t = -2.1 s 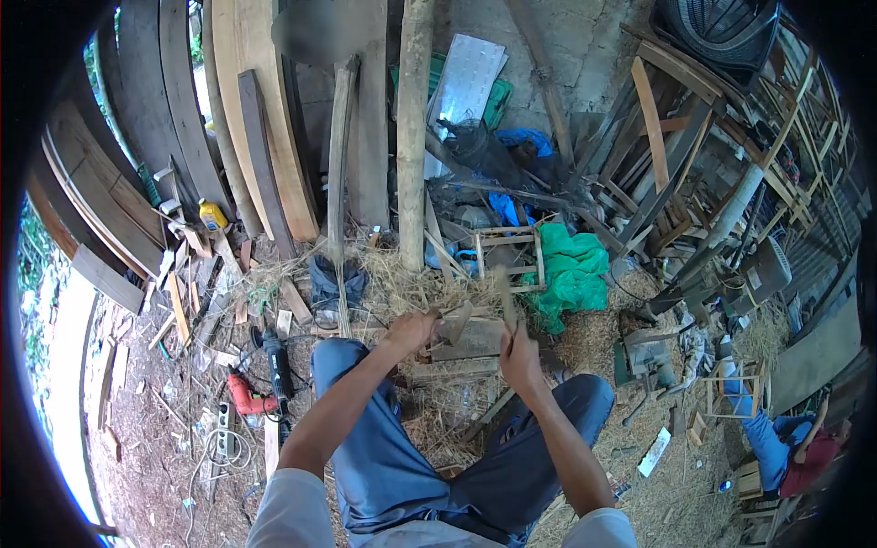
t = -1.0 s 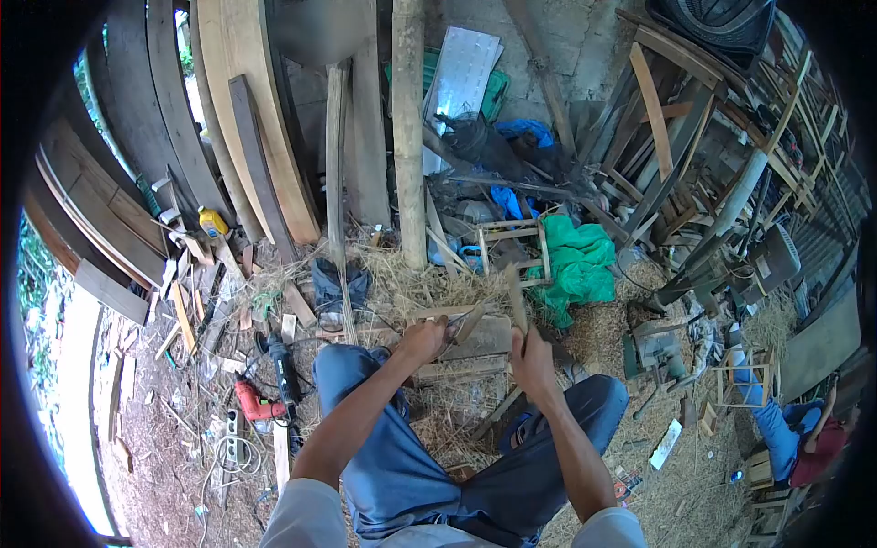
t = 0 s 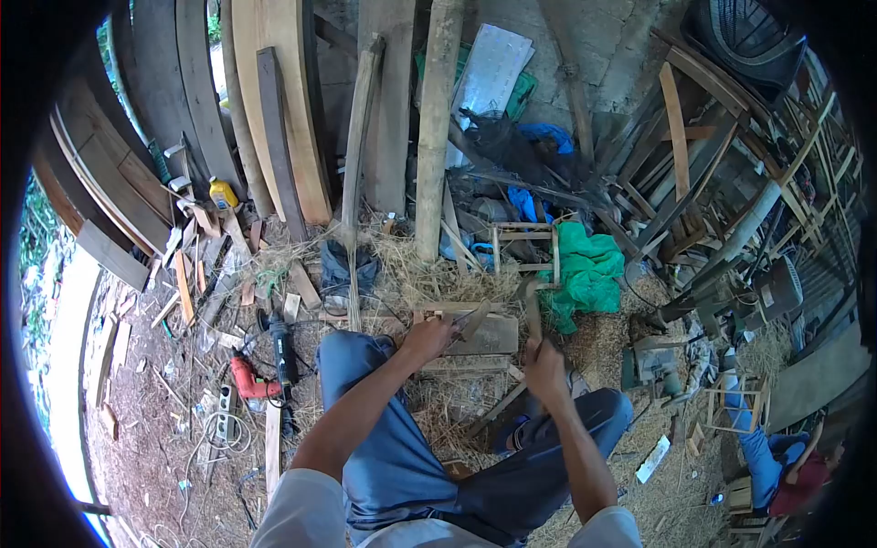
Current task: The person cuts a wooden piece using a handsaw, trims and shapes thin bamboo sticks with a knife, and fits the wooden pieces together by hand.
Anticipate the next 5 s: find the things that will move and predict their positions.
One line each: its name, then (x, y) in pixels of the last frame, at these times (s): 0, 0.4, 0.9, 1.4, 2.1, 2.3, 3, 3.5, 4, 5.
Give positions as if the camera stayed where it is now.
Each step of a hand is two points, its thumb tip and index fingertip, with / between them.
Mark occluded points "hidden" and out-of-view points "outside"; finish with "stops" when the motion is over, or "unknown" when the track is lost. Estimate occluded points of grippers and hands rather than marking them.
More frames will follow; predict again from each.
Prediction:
wooden-handled hammer: (533, 315) (510, 321) (516, 314) (514, 316) (517, 314) (504, 326) (514, 316) (496, 341) (494, 347) (488, 322)
left hand: (453, 330)/(443, 322) (454, 329)/(445, 321) (458, 332)/(446, 327) (452, 335)/(443, 329) (451, 340)/(440, 336) (450, 339)/(443, 329) (452, 338)/(439, 337) (453, 342)/(444, 333) (455, 342)/(445, 333) (447, 347)/(442, 338)
right hand: (531, 341)/(536, 351) (512, 348)/(518, 356) (518, 343)/(525, 351) (513, 343)/(520, 354) (512, 349)/(516, 357) (507, 351)/(512, 360) (512, 344)/(514, 353) (500, 353)/(504, 359) (493, 359)/(500, 370) (487, 343)/(491, 351)

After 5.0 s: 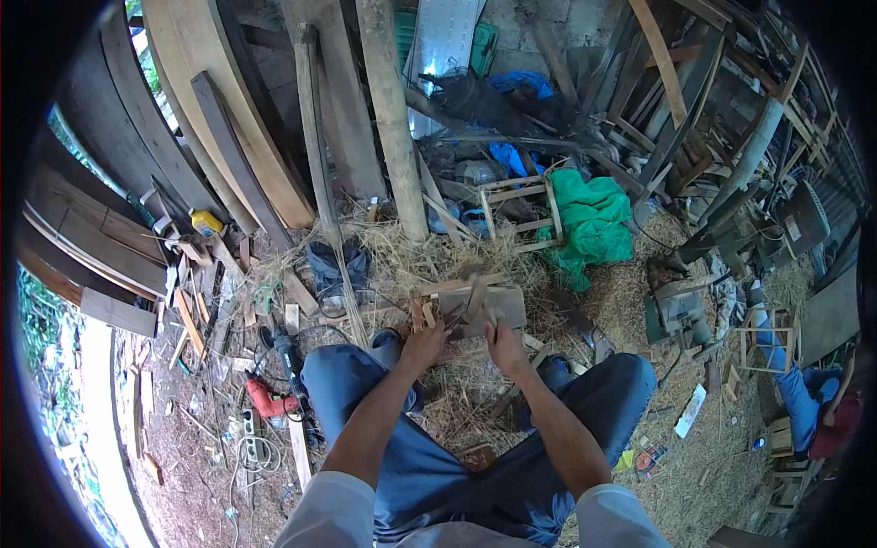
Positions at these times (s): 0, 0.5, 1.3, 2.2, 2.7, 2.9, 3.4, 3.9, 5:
wooden-handled hammer: (484, 301) (483, 308) (540, 328) hidden hidden hidden hidden hidden hidden
knife with black handle: (463, 311) (459, 319) (451, 295) (431, 254) (448, 223) (463, 224) (504, 247) (517, 249) (529, 253)
thin bamboo stick: hidden hidden hidden hidden (401, 263) (425, 246) (448, 216) (459, 226) (496, 217)
dark pencil: hidden hidden hidden hidden hidden hidden (439, 250) (442, 252) (466, 269)
left hand: (446, 335)/(439, 325) (449, 340)/(441, 335) (453, 308)/(450, 309) (394, 274)/(391, 283) (392, 247)/(392, 250) (407, 220)/(410, 223) (465, 246)/(461, 243) (470, 248)/(470, 246) (495, 263)/(495, 255)
right hand: (486, 324)/(493, 332) (487, 336)/(496, 341) (543, 342)/(551, 335) (435, 256)/(440, 256) (449, 238)/(459, 243) (462, 244)/(474, 249) (483, 287)/(486, 278) (496, 287)/(490, 287) (510, 291)/(505, 291)

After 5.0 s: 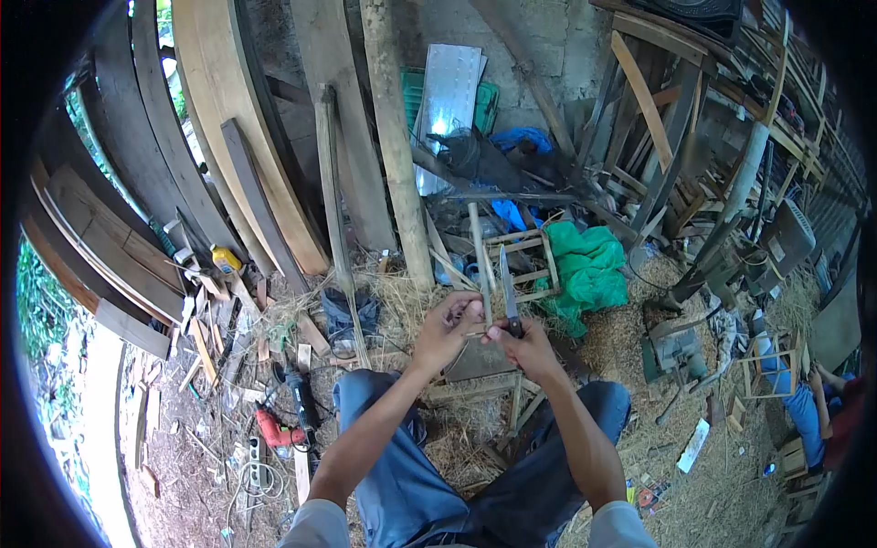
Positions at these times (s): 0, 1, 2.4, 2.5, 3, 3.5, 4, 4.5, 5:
knife with black handle: (510, 297) (540, 292) (552, 286) (553, 287) (544, 276) (505, 318) (554, 286) (485, 337) (478, 342)
thin bamboo stick: (481, 267) (509, 320) (510, 325) (508, 327) (506, 320) (502, 310) (509, 327) (513, 317) (504, 317)
dark pencil: (455, 311) (486, 341) (481, 347) (482, 348) (483, 339) (483, 342) (484, 345) (484, 354) (475, 364)
left hand: (479, 306)/(480, 299) (504, 347)/(508, 330) (500, 335)/(504, 345) (500, 337)/(500, 348) (499, 329)/(501, 343) (491, 326)/(498, 338) (498, 342)/(505, 346) (504, 346)/(505, 357) (491, 353)/(492, 350)
right hand: (493, 330)/(490, 330) (515, 317)/(514, 309) (524, 308)/(522, 302) (523, 309)/(522, 305) (524, 303)/(524, 301) (512, 325)/(521, 324) (529, 305)/(521, 309) (507, 347)/(514, 339) (509, 338)/(512, 340)

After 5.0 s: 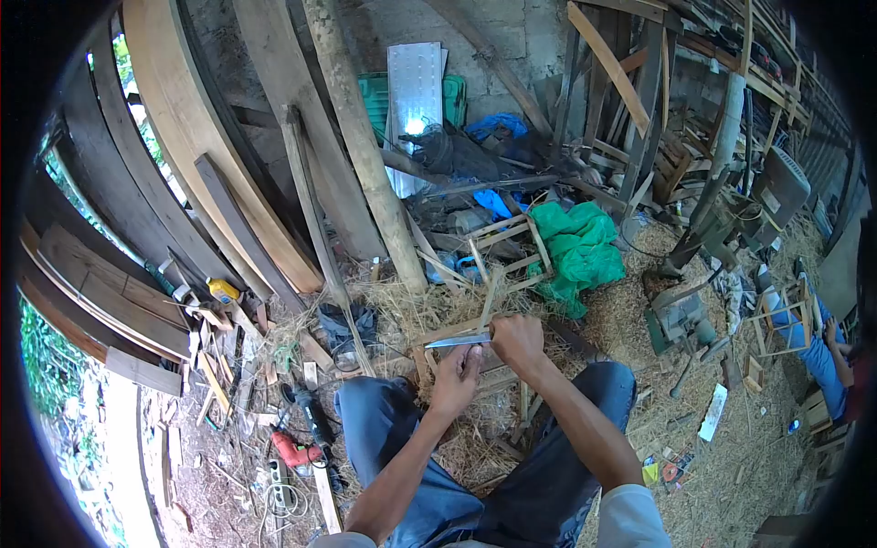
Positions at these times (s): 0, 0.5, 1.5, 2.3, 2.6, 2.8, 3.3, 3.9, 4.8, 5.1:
knife with black handle: (466, 340) (523, 296) (486, 292) (468, 308) (470, 314) (470, 313) (479, 300) stops
thin bamboo stick: (486, 312) (430, 312) (413, 300) (458, 322) (456, 322) (459, 322) (467, 322) (447, 301) (468, 323) (465, 323)
dark pencil: (463, 363) (428, 362) (387, 306) (455, 329) (460, 333) (459, 332) (451, 324) (426, 304) (465, 335) (466, 334)
left hand: (477, 350)/(479, 347) (429, 336)/(439, 337) (404, 298)/(405, 288) (463, 330)/(465, 320) (464, 333)/(467, 324) (463, 333)/(467, 324) (462, 321)/(464, 313) (438, 297)/(438, 290) (467, 341)/(472, 333) (461, 337)/(469, 325)
right hand: (497, 332)/(501, 333) (533, 293)/(543, 297) (477, 324)/(481, 322) (478, 328)/(472, 319) (479, 331)/(473, 324) (479, 333)/(474, 325) (484, 321)/(479, 315) (472, 328)/(473, 331) (478, 319)/(477, 321) (475, 323)/(473, 320)

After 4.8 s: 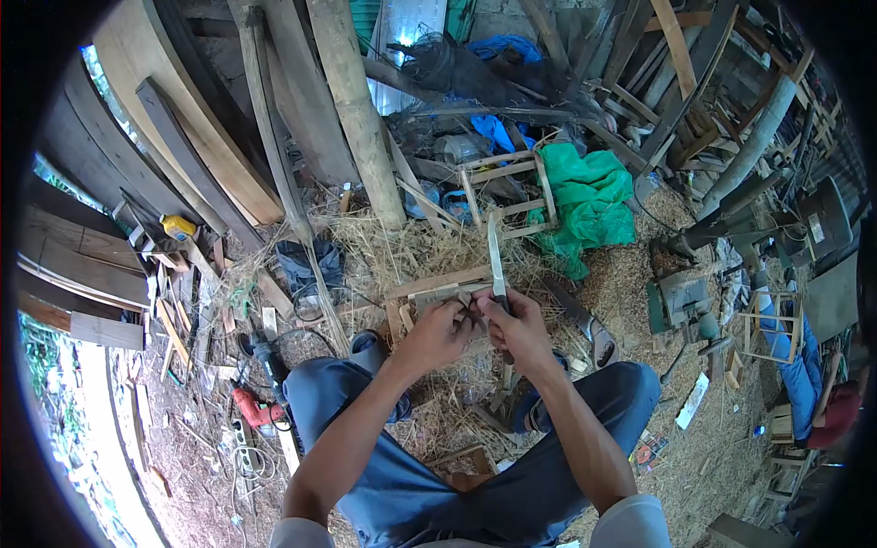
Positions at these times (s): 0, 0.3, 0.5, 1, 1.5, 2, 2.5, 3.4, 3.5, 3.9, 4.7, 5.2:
knife with black handle: (497, 273) (491, 280) (493, 271) (517, 259) (528, 247) (465, 332) (457, 339) (516, 277) (500, 301) (460, 345) (452, 329) (517, 289)
thin bamboo stick: (466, 301) (462, 300) (466, 294) (477, 294) (473, 327) (485, 286) (486, 292) (446, 302) (448, 294) (494, 310) (466, 298) (466, 325)
dark pencil: (460, 315) (461, 312) (453, 307) (450, 303) (447, 336) (438, 350) (435, 357) (429, 370) (425, 382) hidden hidden hidden
left hand: (463, 323)/(469, 312) (454, 315)/(465, 299) (457, 309)/(466, 290) (471, 306)/(475, 290) (471, 333)/(476, 324) (459, 335)/(469, 316) (468, 346)/(474, 320) (430, 347)/(447, 321) (433, 345)/(446, 316) (478, 361)/(480, 319) (445, 351)/(452, 318) (447, 374)/(460, 344)
right hand: (483, 301)/(479, 301) (478, 306)/(475, 299) (478, 302)/(478, 292) (493, 292)/(495, 280) (503, 277)/(504, 275) (492, 335)/(500, 324) (495, 320)/(497, 317) (517, 299)/(528, 301) (508, 317)/(514, 314) (493, 331)/(495, 327) (490, 332)/(492, 330) (528, 286)/(540, 291)

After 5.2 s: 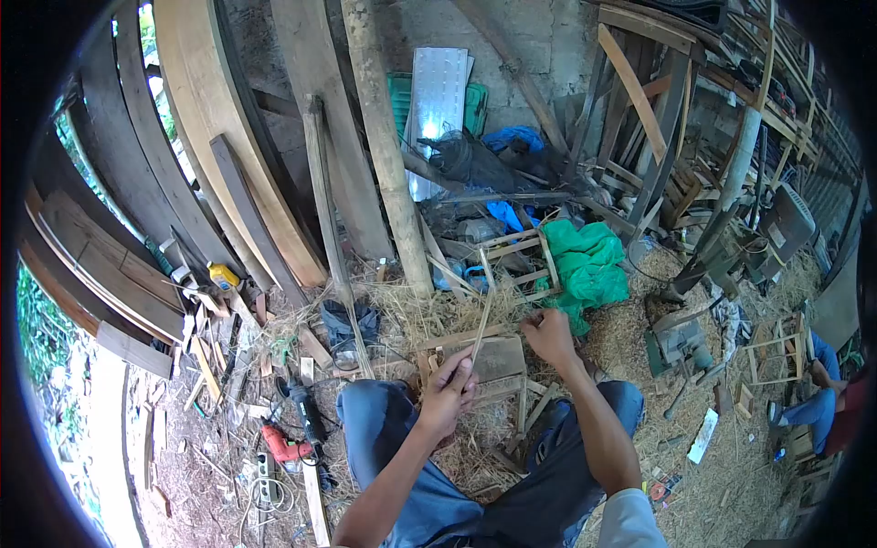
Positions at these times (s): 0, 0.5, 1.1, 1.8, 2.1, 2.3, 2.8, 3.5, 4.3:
knife with black handle: (518, 321) (550, 291) (515, 309) (485, 317) (485, 319) (484, 318) (481, 323) stops
dark pencil: hidden (462, 376) (457, 343) (469, 341) stops
left hand: (469, 361)/(478, 346) (482, 367)/(490, 366) (473, 334)/(476, 324) (473, 339)/(475, 329) stops
right hand: (525, 317)/(535, 322) (508, 320)/(504, 312) (508, 328)/(505, 320) (489, 332)/(491, 335) (488, 335)/(491, 338) (488, 333)/(492, 336) (485, 339)/(491, 341) stops

